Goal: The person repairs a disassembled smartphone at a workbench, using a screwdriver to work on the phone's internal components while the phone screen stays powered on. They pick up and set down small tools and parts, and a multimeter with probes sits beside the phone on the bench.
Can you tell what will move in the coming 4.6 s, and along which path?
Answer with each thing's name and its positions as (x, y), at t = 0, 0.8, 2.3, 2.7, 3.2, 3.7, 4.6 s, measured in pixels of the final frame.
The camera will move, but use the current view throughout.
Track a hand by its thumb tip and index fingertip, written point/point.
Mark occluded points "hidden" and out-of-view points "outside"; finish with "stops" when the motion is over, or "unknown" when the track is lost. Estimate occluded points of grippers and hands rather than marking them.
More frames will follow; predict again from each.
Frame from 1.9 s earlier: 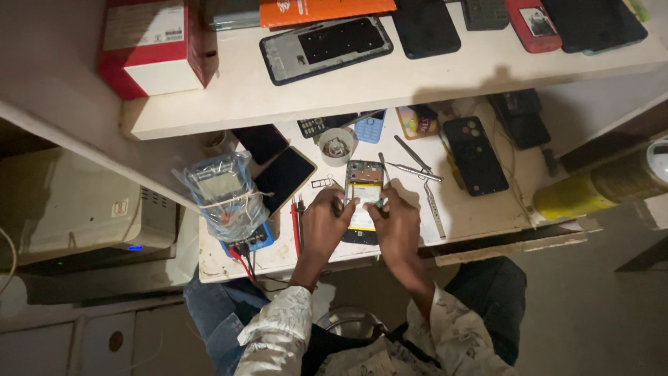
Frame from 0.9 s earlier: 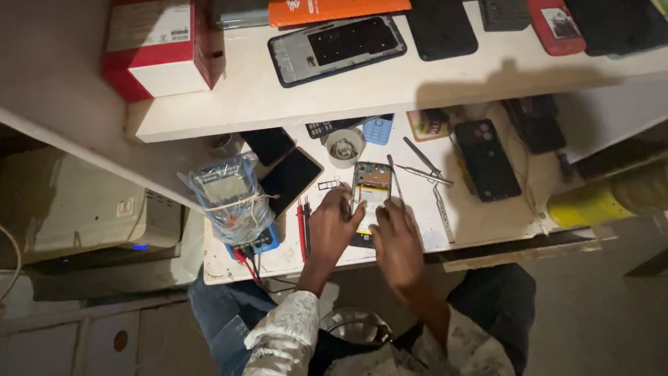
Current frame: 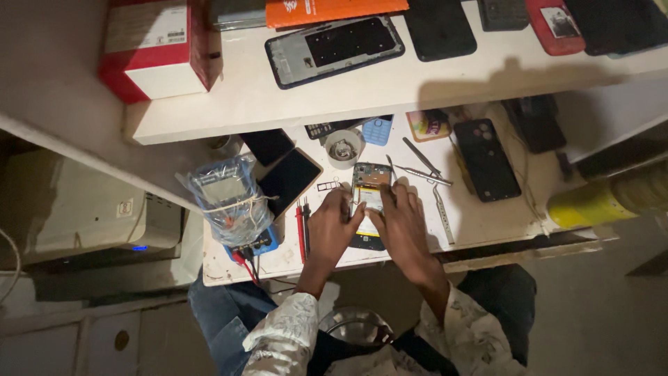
left hand: (363, 205)/(348, 201) (362, 204)/(346, 198) (361, 203)/(347, 198) (361, 204)/(346, 200) (362, 203)/(354, 177) (360, 207)/(361, 179) (364, 206)/(362, 177)

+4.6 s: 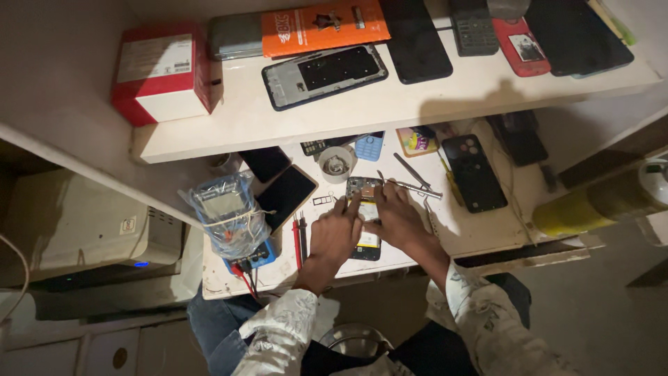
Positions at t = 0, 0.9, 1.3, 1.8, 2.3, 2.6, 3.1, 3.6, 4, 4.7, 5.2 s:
right hand: (365, 229)/(377, 187) (361, 225)/(372, 185) (361, 225)/(367, 187) (361, 226)/(368, 189) (362, 228)/(370, 191) (361, 216)/(367, 181) (362, 224)/(372, 190) (363, 218)/(372, 179) (367, 223)/(376, 195) (394, 220)/(391, 207) (388, 220)/(386, 209)

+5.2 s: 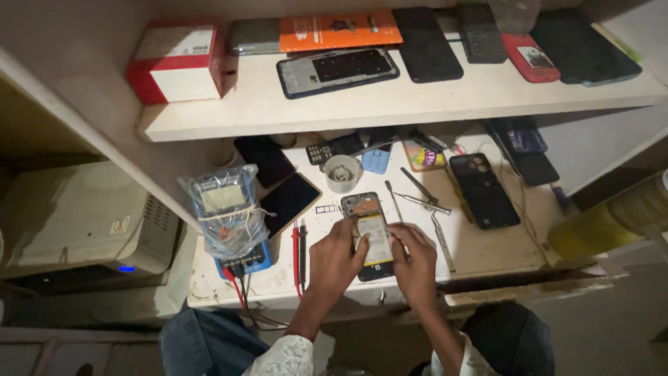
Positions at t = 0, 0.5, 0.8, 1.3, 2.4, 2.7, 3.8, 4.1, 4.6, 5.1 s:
opened smartphone with exposed battery: (368, 236) (369, 236) (369, 237) (368, 241) (367, 247) (370, 246) (375, 253) stops
silver precision screwdriver: (426, 204) (426, 204) (426, 204) (426, 204) (426, 204) (426, 204) (393, 210) (389, 210) (382, 206) (382, 204)
left hand: (366, 236)/(355, 218) (369, 239)/(357, 216) (369, 241)/(359, 217) (371, 252)/(360, 221) (361, 249)/(357, 223) (362, 248)/(362, 226) (372, 256)/(368, 231) stops
right hand: (393, 238)/(391, 227) (394, 241)/(390, 228) (385, 245)/(382, 221) (378, 237)/(375, 207) (440, 232)/(452, 226) (438, 218)/(441, 200) (407, 204)/(407, 200) (402, 204)/(403, 203) (382, 202)/(389, 191) (384, 206)/(392, 196)

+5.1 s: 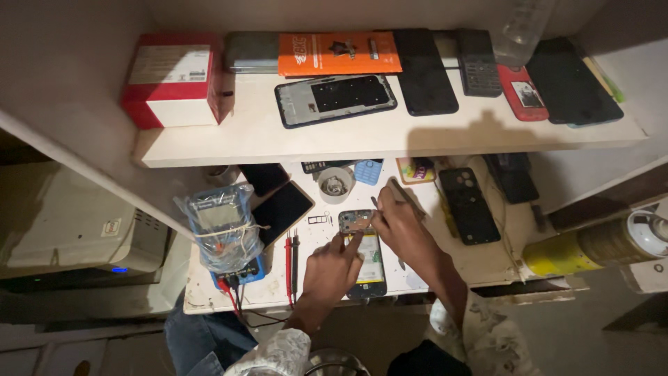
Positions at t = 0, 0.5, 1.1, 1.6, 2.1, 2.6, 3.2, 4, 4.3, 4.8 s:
right hand: (374, 215)/(382, 205) (375, 216)/(380, 206) (372, 218)/(369, 211) (366, 227)/(361, 221) (359, 222)/(361, 204) (357, 223)/(368, 210) (359, 213)/(366, 204) (368, 214)/(367, 209) (367, 203)/(372, 201) (363, 208)/(363, 201)

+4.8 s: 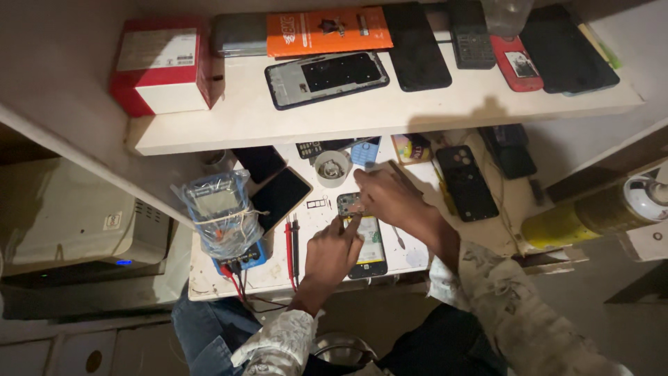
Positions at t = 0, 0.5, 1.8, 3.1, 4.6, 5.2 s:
left hand: (358, 237)/(357, 215) (358, 236)/(357, 216) (356, 235)/(347, 214) (354, 235)/(348, 223) (358, 239)/(353, 232) (417, 331)/(413, 329)

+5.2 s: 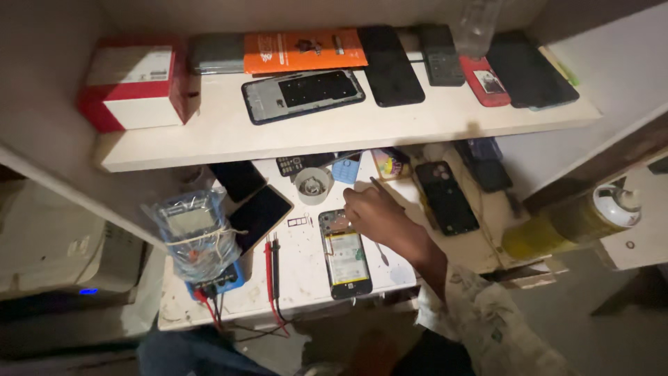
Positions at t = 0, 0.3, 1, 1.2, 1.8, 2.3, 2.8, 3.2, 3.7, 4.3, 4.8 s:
silver precision screwdriver: (350, 217) (351, 220) (354, 221) (353, 218) (356, 218) (359, 211) (359, 211) (359, 211) (357, 211) (362, 206) (358, 212)
left hand: (407, 354)/(402, 352) (422, 368)/(416, 366) (417, 347)/(414, 344) (397, 329)/(394, 322) (340, 259)/(335, 237) (344, 257)/(338, 233) (343, 257)/(338, 233) (345, 253)/(338, 230) (345, 255)/(338, 231) (344, 253)/(340, 233) (344, 253)/(336, 228)
right hand: (348, 209)/(353, 209) (350, 205)/(352, 202) (352, 212)/(357, 210) (348, 206)/(355, 204) (349, 205)/(356, 201) (354, 197)/(364, 191) (339, 215)/(343, 204) (355, 201)/(359, 192) (351, 198)/(357, 192) (354, 215)/(366, 198) (354, 201)/(361, 198)

